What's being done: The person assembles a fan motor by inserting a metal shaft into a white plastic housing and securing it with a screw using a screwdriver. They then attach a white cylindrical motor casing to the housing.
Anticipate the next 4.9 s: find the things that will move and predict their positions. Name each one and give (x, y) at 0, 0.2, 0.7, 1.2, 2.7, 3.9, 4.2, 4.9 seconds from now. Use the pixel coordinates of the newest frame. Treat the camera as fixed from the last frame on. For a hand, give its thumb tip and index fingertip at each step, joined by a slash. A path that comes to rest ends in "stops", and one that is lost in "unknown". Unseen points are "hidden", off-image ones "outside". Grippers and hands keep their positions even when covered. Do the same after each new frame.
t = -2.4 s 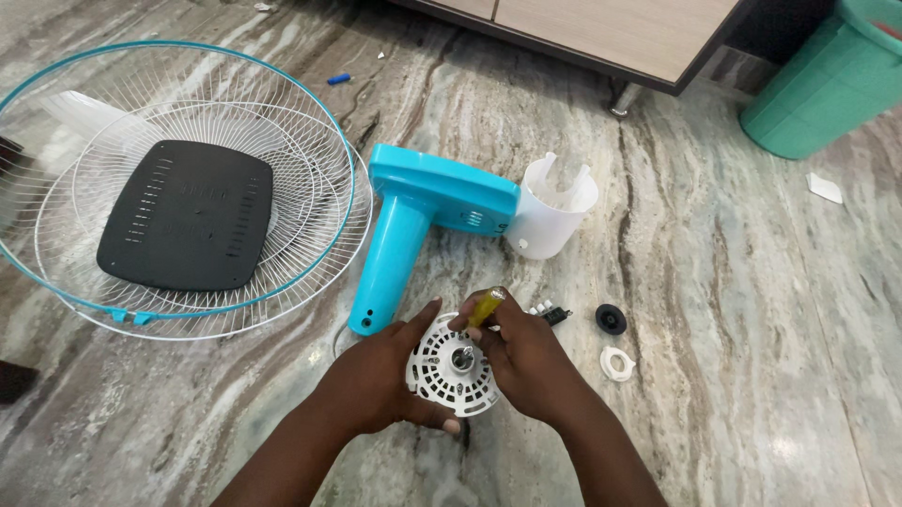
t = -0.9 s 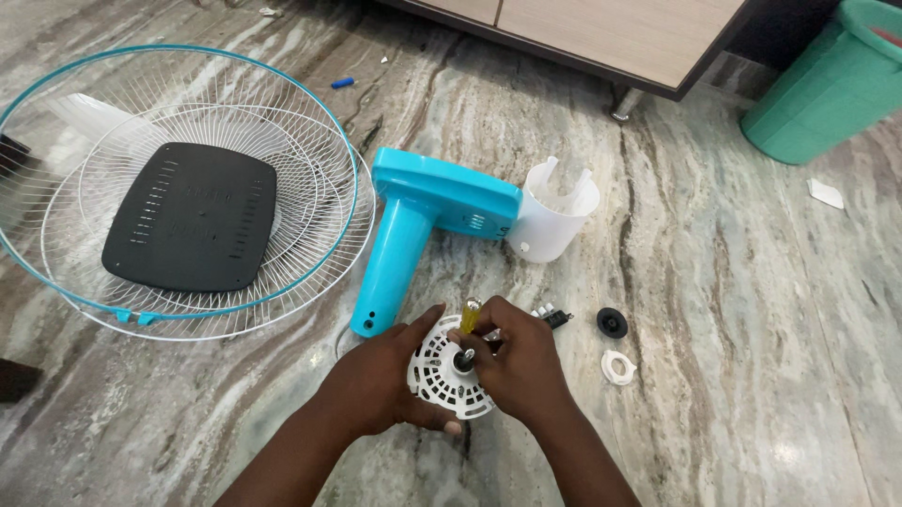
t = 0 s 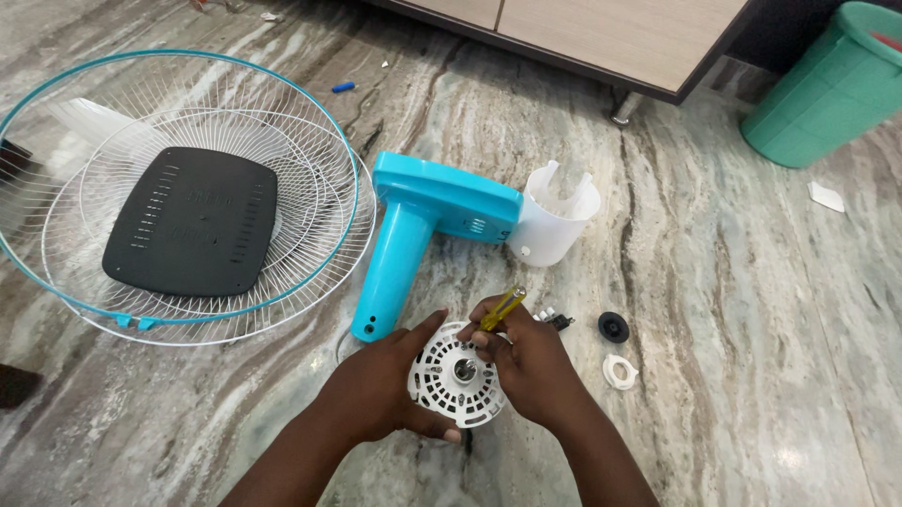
yellow-handled screwdriver: (498, 314) (491, 319) (474, 327) (472, 327) (483, 318) (577, 379) stops
fan motor with white vented front plate: (457, 376) (456, 376) (450, 374) (450, 374) (451, 372) (440, 352) stops
left hand: (455, 447)/(438, 312) (456, 448)/(437, 313) (454, 444)/(437, 313) (456, 441)/(439, 315) (457, 439)/(438, 315) (441, 419)/(413, 304) stops
right hand: (485, 335)/(475, 318) (481, 339)/(472, 324) (472, 344)/(471, 336) (472, 342)/(477, 333) (471, 337)/(471, 329) (575, 388)/(610, 388) (550, 343)/(569, 334) (538, 257)/(577, 201)

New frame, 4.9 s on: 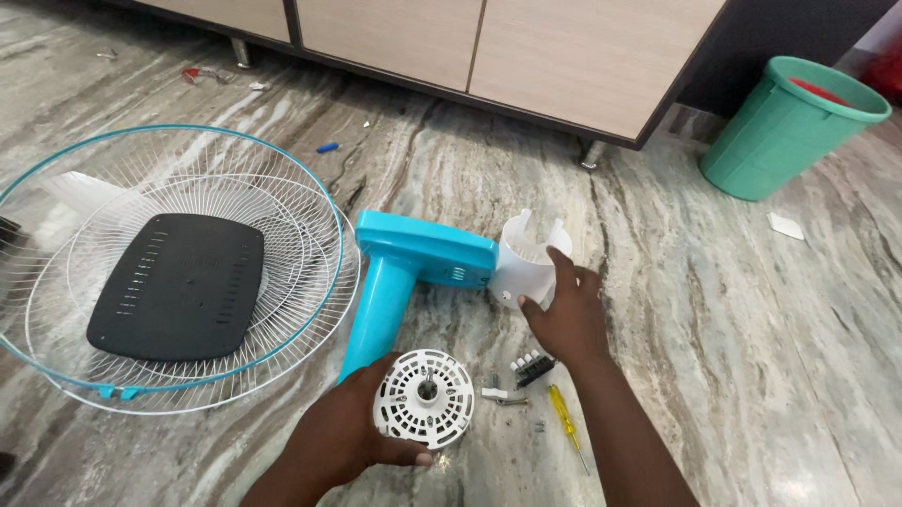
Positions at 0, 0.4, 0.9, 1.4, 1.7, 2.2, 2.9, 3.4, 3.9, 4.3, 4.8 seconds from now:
fan motor with white vented front plate: (424, 399) (425, 393) (427, 397) (424, 395) (428, 398) (432, 418) (349, 345) (384, 368) (370, 359) (370, 353) (422, 389)
white cylindrical motor casing: (527, 263) (530, 255) (529, 303) (509, 352) (508, 351) (498, 358) (489, 372) (474, 386) (470, 380) (462, 382) (470, 417)
left hand: (430, 466)/(403, 351) (439, 458)/(408, 355) (435, 466)/(409, 350) (435, 460)/(403, 347) (446, 458)/(386, 346) (440, 478)/(408, 352) (388, 398)/(338, 297) (411, 439)/(363, 292) (400, 424)/(347, 290) (396, 425)/(349, 289) (441, 462)/(405, 315)
right hand: (519, 301)/(552, 247) (516, 277)/(540, 265) (518, 339)/(553, 340) (499, 408)/(528, 387) (495, 403)/(535, 388) (510, 373)/(520, 354) (530, 371)/(538, 335) (503, 362)/(506, 346) (467, 450)/(496, 327) (457, 446)/(484, 327) (433, 461)/(445, 355)

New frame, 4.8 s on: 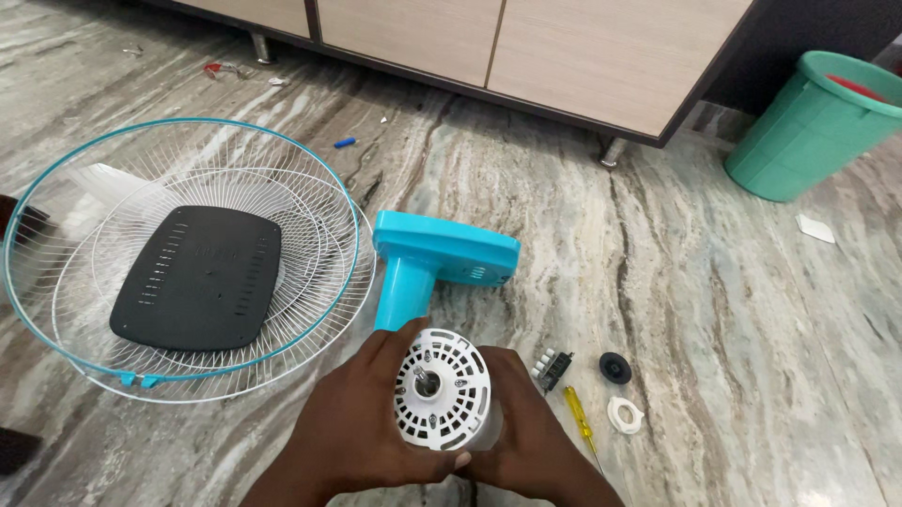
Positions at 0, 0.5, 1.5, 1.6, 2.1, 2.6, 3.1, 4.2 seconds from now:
fan motor with white vented front plate: (438, 389) (434, 380) (432, 388) (432, 389) (425, 393) (399, 368) (403, 368) (410, 370)
white cylindrical motor casing: (489, 418) (484, 420) (477, 420) (480, 421) (473, 416) (472, 388) (485, 379) (497, 377)
left hand: (458, 463)/(422, 313) (458, 441)/(407, 322) (457, 446)/(403, 334) (460, 448)/(402, 336) (449, 456)/(422, 351) (436, 417)/(387, 321) (440, 424)/(394, 317) (451, 434)/(397, 315)
right hand: (449, 462)/(461, 354) (461, 479)/(471, 350) (459, 478)/(466, 360) (458, 478)/(466, 361) (459, 475)/(466, 359) (498, 390)/(521, 339) (507, 388)/(514, 334) (519, 386)/(521, 328)

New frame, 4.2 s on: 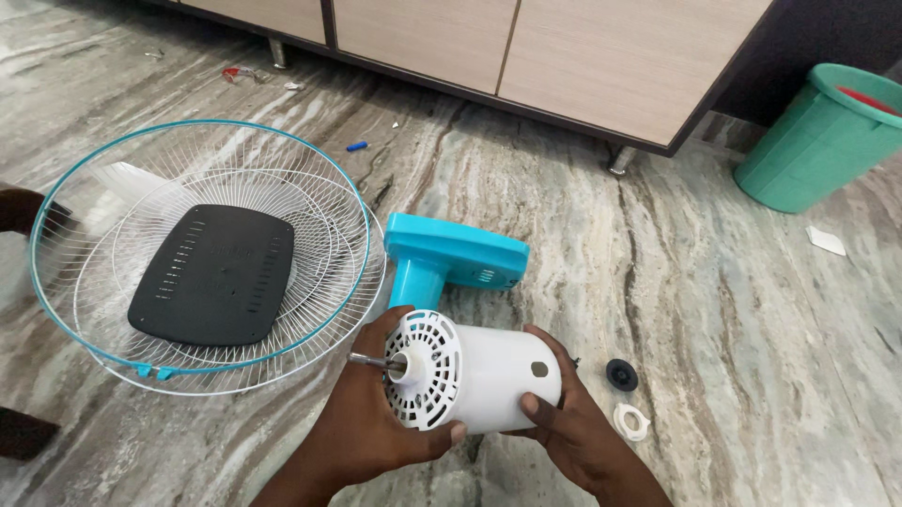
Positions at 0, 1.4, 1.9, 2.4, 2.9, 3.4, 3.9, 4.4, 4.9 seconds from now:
fan motor with white vented front plate: (420, 369) (402, 348) (404, 347) (409, 358) stops
left hand: (459, 433)/(408, 315) (430, 375)/(384, 310) (437, 383)/(384, 309) (449, 396)/(392, 318) (448, 417)/(399, 314) (445, 409)/(400, 314) (453, 422)/(397, 308) (453, 428)/(403, 309) (450, 420)/(405, 311)
right hand: (527, 388)/(529, 332) (562, 360)/(543, 332) (558, 359)/(526, 349) (536, 373)/(515, 339) (539, 394)/(525, 331) (541, 409)/(530, 333) (547, 364)/(519, 328) (551, 365)/(527, 329) (548, 371)/(530, 330)

